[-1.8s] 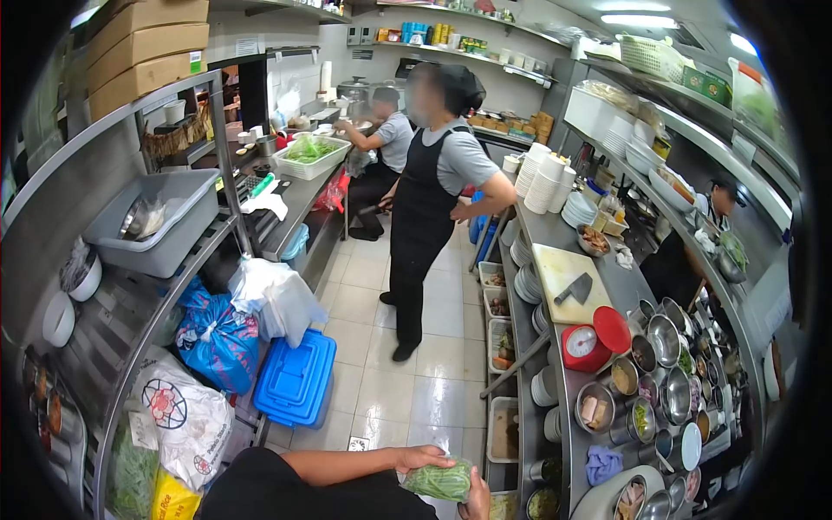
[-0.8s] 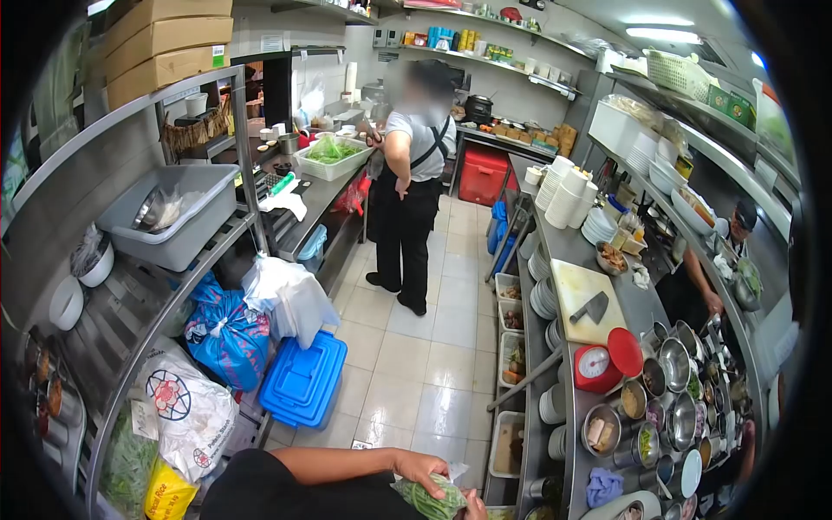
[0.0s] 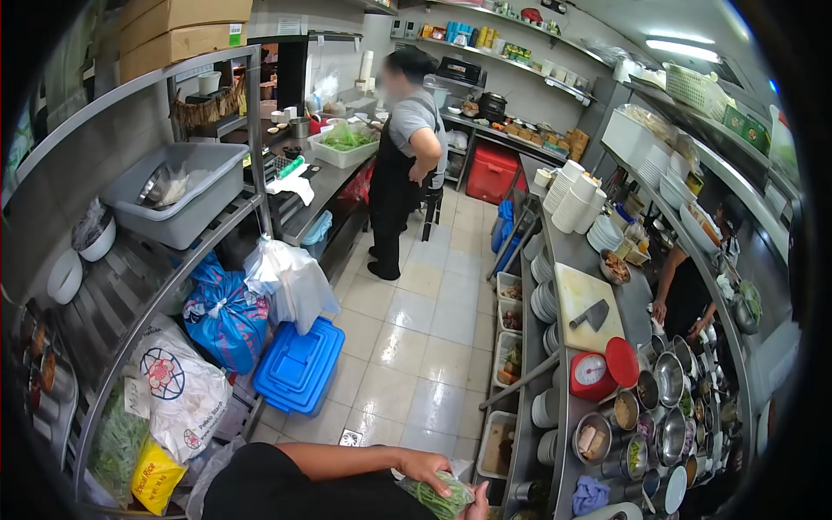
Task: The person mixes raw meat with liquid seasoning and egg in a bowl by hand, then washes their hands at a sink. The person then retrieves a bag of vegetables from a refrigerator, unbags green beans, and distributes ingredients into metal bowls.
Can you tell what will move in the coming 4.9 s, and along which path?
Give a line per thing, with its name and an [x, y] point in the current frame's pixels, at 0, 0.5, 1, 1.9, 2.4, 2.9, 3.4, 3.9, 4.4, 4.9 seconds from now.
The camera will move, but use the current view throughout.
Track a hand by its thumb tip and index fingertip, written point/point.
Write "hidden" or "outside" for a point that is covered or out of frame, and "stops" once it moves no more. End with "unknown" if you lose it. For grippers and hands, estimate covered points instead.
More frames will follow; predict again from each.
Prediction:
clear plastic bag: [439, 494] [439, 494] [442, 489] [477, 489] [557, 512] outside outside outside outside outside
bunch of green beans: [441, 497] [439, 497] [442, 492] [474, 488] [565, 494] outside outside outside stops
left hand: [448, 496]/[445, 493] [450, 496]/[450, 495] [455, 469]/[462, 480] [470, 492]/[477, 493] [550, 509]/[576, 495] outside outside outside outside outside
right hand: [487, 485]/[463, 479] [477, 486]/[470, 479] [482, 490]/[469, 484] [517, 477]/[514, 495] outside outside unknown

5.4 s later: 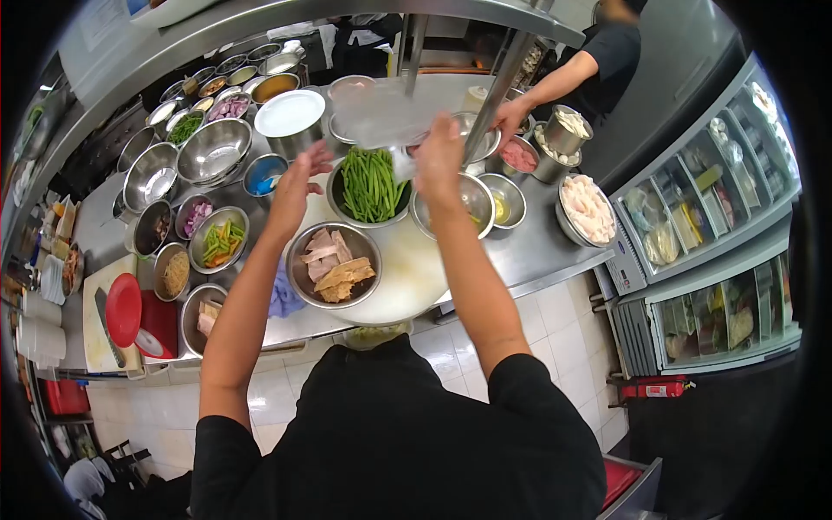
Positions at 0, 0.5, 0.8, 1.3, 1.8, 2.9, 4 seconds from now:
clear plastic bag: [383, 117] [271, 168] [347, 164] [360, 135] [395, 152] hidden hidden
left hand: [310, 157]/[321, 147] [247, 157]/[251, 149] [318, 148]/[338, 151] [332, 133]/[333, 142] [384, 167]/[373, 165] [394, 487]/[412, 477] [362, 188]/[360, 180]
right hand: [437, 112]/[424, 120] [399, 162]/[397, 160] [381, 154]/[372, 155] [416, 128]/[407, 137] [431, 200]/[440, 159] outside [487, 280]/[484, 274]

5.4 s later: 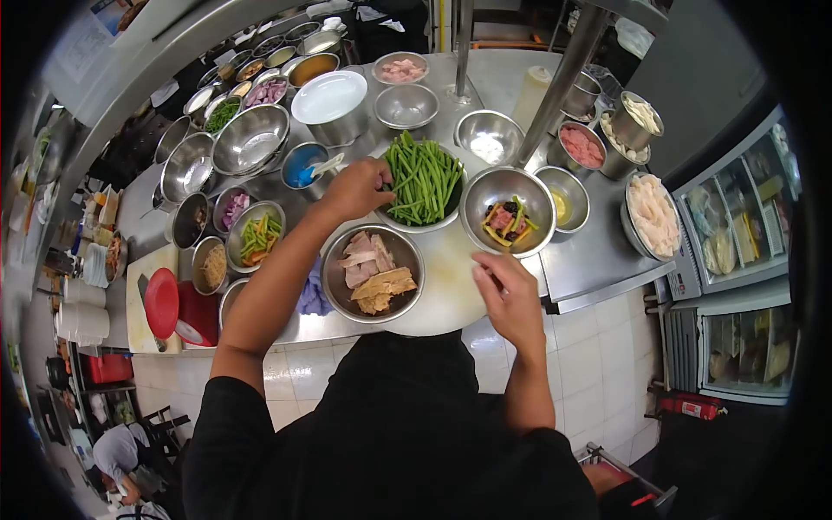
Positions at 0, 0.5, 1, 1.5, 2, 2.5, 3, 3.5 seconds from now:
bunch of green beans: [420, 179] [416, 175] [457, 103] [490, 73] [469, 84] [490, 82] stops
round metal bowl: [420, 188] [416, 183] [459, 108] [492, 77] [474, 88] [493, 86] stops
left hand: [392, 199]/[384, 183] [380, 192]/[370, 189] [421, 112]/[417, 115] [459, 83]/[457, 90] [445, 99]/[447, 106] [468, 93]/[470, 98] [479, 90]/[478, 96] [464, 109]/[448, 110]
right hand: [479, 271]/[479, 258] [403, 226]/[413, 225] [584, 275]/[575, 270] [620, 282]/[613, 278] [529, 82]/[542, 54] [565, 104]/[575, 68] [640, 212]/[638, 183] [580, 254]/[574, 227]

